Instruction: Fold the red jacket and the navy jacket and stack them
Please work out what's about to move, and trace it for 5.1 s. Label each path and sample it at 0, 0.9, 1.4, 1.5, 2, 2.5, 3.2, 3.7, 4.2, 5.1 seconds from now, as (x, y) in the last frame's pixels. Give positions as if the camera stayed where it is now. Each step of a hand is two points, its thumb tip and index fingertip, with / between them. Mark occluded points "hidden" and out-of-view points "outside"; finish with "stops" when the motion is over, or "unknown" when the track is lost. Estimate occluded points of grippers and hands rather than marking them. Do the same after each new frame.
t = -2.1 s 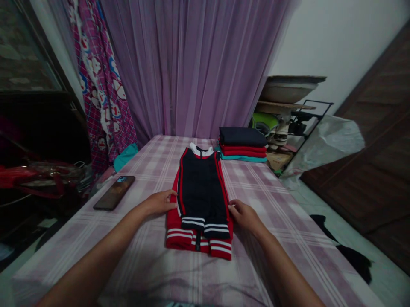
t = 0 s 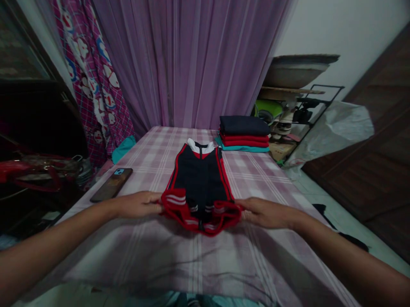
red jacket with navy sleeves: (201, 188) (200, 173) (200, 174) (200, 174) (201, 171) (198, 184) (201, 187) (197, 173) stops
left hand: (168, 210)/(174, 210) (179, 167)/(174, 156) (185, 184)/(186, 174) (178, 193)/(178, 182) (156, 183)/(167, 181) (156, 204)/(168, 192) (155, 187)/(161, 185) (181, 162)/(173, 153) (194, 159)/(193, 152) (175, 169)/(171, 163)
right hand: (236, 215)/(230, 212) (226, 167)/(227, 159) (215, 183)/(213, 173) (221, 193)/(220, 181) (241, 193)/(240, 194) (242, 207)/(232, 196) (254, 193)/(244, 191) (220, 164)/(224, 158) (201, 161)/(203, 153) (222, 172)/(225, 167)

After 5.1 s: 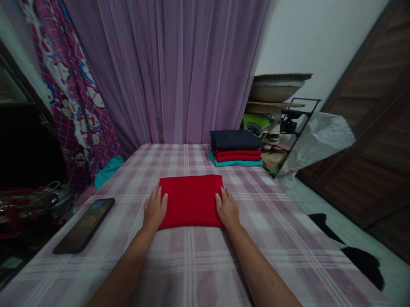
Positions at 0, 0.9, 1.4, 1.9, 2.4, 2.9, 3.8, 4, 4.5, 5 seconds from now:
red jacket with navy sleeves: (191, 201) (189, 201) (239, 175) (234, 174) stops
navy jacket with turquoise panels: (236, 140) (236, 140) (236, 140) (236, 139) (216, 149) (174, 194) (212, 220) (212, 221) (172, 146) (162, 175)
right hand: (217, 195)/(220, 187) (210, 195)/(215, 189) (256, 172)/(261, 169) (225, 151)/(224, 142) (190, 147)/(188, 146) (173, 200)/(175, 206) (208, 179)/(209, 177) (208, 191)/(211, 186) (218, 115)/(217, 116) (213, 177)/(213, 180)

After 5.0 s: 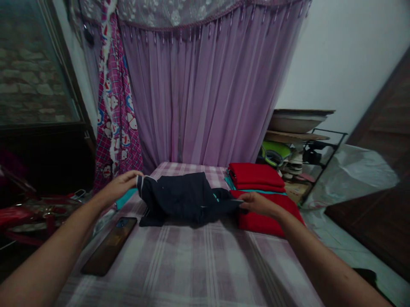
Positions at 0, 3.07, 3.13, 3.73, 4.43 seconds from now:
red jacket with navy sleeves: (266, 218) (254, 168) (254, 166) (257, 169) (257, 169)
navy jacket with turquoise panels: (186, 199) (186, 194) (186, 194) (186, 194) (181, 211)
right hand: (239, 208)/(238, 211) (271, 173)/(275, 167) (268, 176)/(270, 170) (253, 180)/(251, 172) (207, 201)/(208, 201)

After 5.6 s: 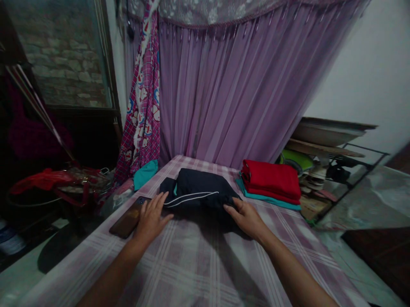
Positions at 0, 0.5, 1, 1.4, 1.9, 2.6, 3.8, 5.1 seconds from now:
navy jacket with turquoise panels: (199, 194) (220, 185) (237, 205) (239, 203) (223, 207) (218, 225) (225, 216) (225, 234)
left hand: (169, 213)/(168, 194) (197, 138)/(197, 138) (198, 189)/(192, 172) (199, 183)/(200, 179) (200, 148)/(196, 142) (197, 180)/(195, 181) (199, 166)/(198, 154) (183, 218)/(183, 214)
right hand: (224, 203)/(221, 205) (254, 181)/(245, 181) (279, 227)/(285, 218) (263, 239)/(257, 235) (287, 269)/(274, 261) (265, 202)/(265, 202) (275, 259)/(263, 255) (300, 267)/(298, 275)

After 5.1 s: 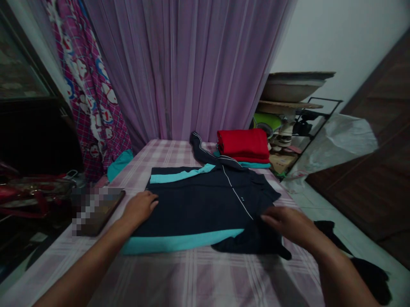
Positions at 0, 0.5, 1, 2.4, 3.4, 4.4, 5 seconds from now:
smartphone: (101, 211) (101, 211) (101, 211) (107, 202) (113, 202) (107, 207) (101, 214)
left hand: (158, 203)/(159, 199) (175, 163)/(172, 156) (174, 182)/(173, 174) (121, 200)/(109, 194) (109, 189)/(127, 186) (121, 206)/(110, 201) (160, 232)/(162, 211)
right hand: (263, 218)/(263, 224) (236, 201)/(232, 203) (232, 192)/(234, 186) (236, 195)/(237, 188) (236, 196)/(238, 189) (270, 215)/(279, 231) (260, 216)/(265, 193)

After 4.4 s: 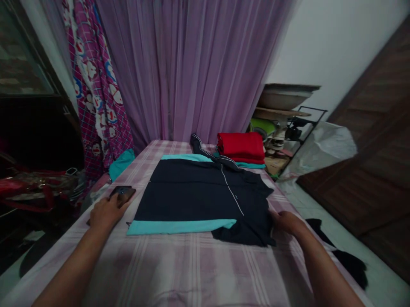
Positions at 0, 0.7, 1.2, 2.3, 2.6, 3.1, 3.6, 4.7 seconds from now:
navy jacket with turquoise panels: (202, 194) (203, 194) (196, 188) (201, 195) stops
left hand: (129, 200)/(117, 195) (167, 223)/(168, 204) (170, 213)/(172, 212) (152, 229)/(166, 216) (164, 233)/(165, 217) (187, 197)/(184, 187) (185, 194)/(183, 186) (217, 228)/(214, 208)
right hand: (265, 209)/(273, 224) (257, 206)/(261, 188) unknown

